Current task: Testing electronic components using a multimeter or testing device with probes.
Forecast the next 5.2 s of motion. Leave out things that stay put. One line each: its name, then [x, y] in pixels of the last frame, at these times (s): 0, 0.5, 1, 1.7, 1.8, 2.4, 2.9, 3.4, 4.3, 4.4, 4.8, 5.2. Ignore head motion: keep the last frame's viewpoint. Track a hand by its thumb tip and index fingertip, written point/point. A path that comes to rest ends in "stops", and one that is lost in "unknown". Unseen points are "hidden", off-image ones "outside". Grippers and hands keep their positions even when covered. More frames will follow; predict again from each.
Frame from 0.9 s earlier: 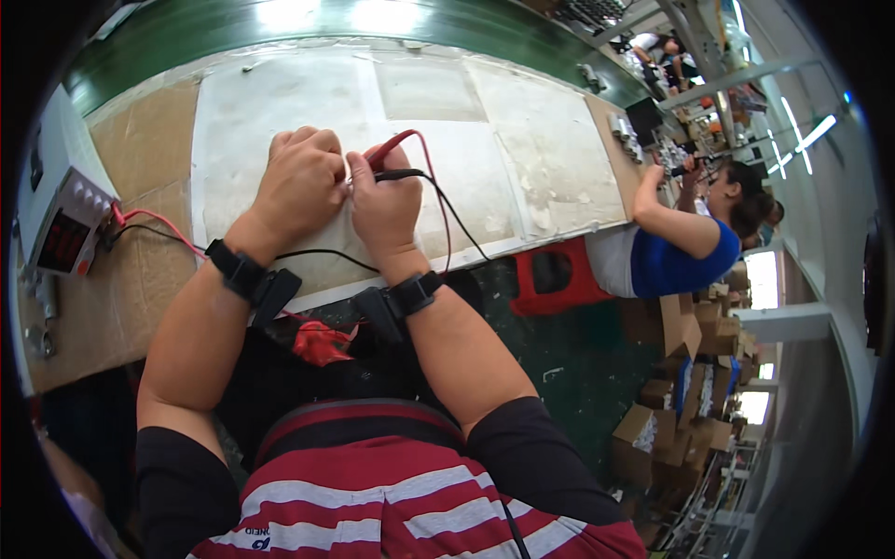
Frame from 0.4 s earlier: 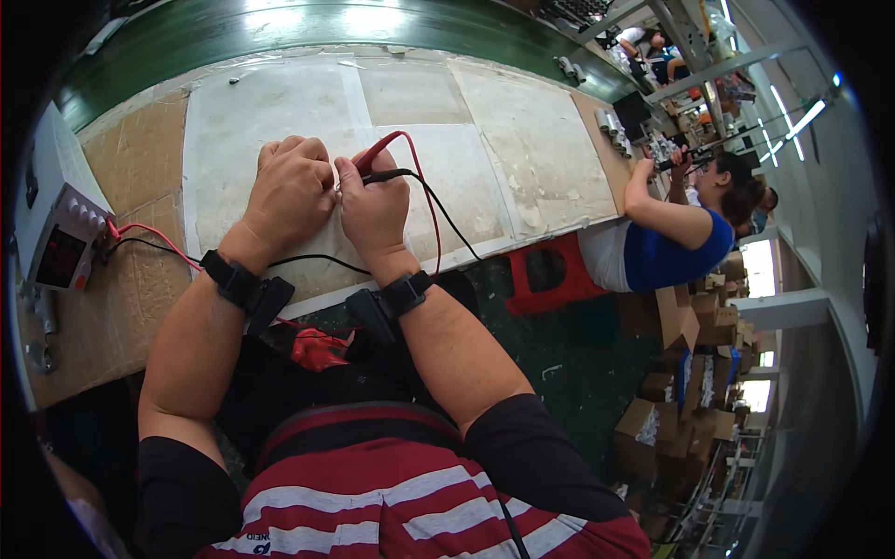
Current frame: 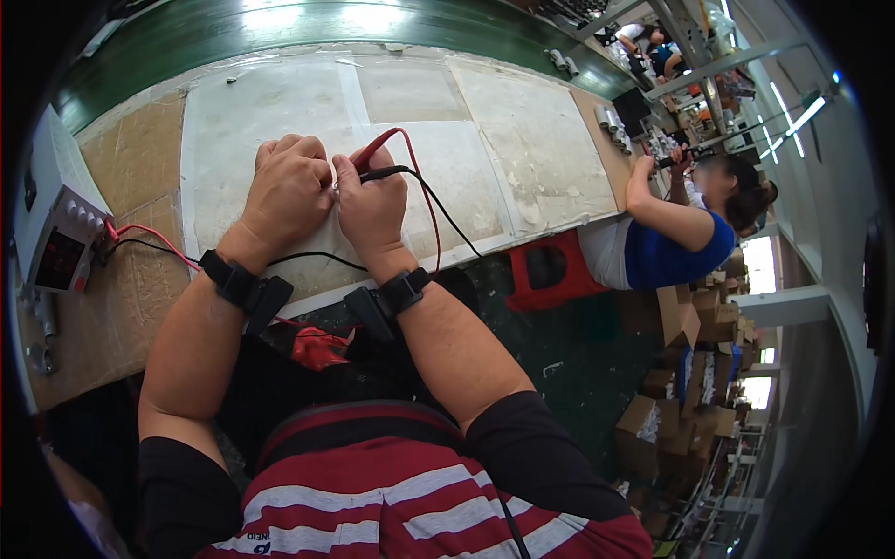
red and black test probes: [365, 166] [364, 167] [365, 166] [364, 166] [363, 166] [364, 167] [375, 168] [396, 168] [360, 162] [373, 163] [410, 176] [498, 196]
right hand: [338, 156]/[345, 164] [338, 158]/[345, 164] [338, 158]/[345, 164] [339, 158]/[346, 164] [339, 158]/[346, 164] [339, 159]/[346, 164] [352, 153]/[357, 160] [385, 144]/[385, 152] [346, 148]/[348, 157] [349, 149]/[350, 158] [395, 156]/[391, 164] [482, 177]/[477, 181]

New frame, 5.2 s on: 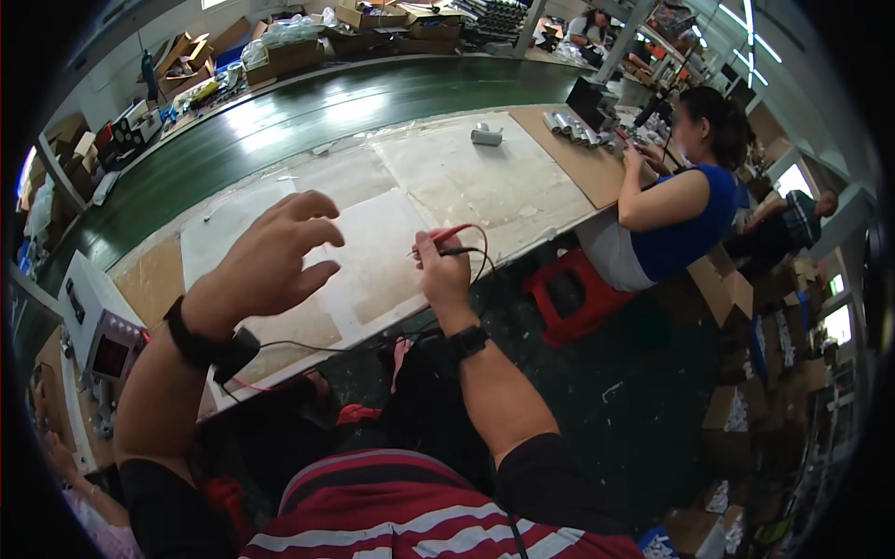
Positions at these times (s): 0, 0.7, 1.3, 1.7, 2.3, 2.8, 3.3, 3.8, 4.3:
red and black test probes: [442, 245] [464, 274] [451, 259] [382, 266] [391, 247] [334, 243] [318, 231] [295, 242] [295, 239]
gray cylindrical component: [487, 136] [495, 140] [324, 231] [262, 298] stops
left hand: [326, 267]/[330, 247] [491, 144]/[494, 126] [325, 249]/[331, 224] [267, 313]/[273, 286] [268, 310]/[278, 283] stops
right hand: [419, 233]/[420, 238] [446, 263]/[447, 257] [433, 247]/[432, 248] [364, 260]/[374, 261] [361, 248]/[369, 251] [307, 244]/[316, 246] [294, 228]/[300, 236] [272, 245]/[281, 248] [271, 242]/[281, 245]

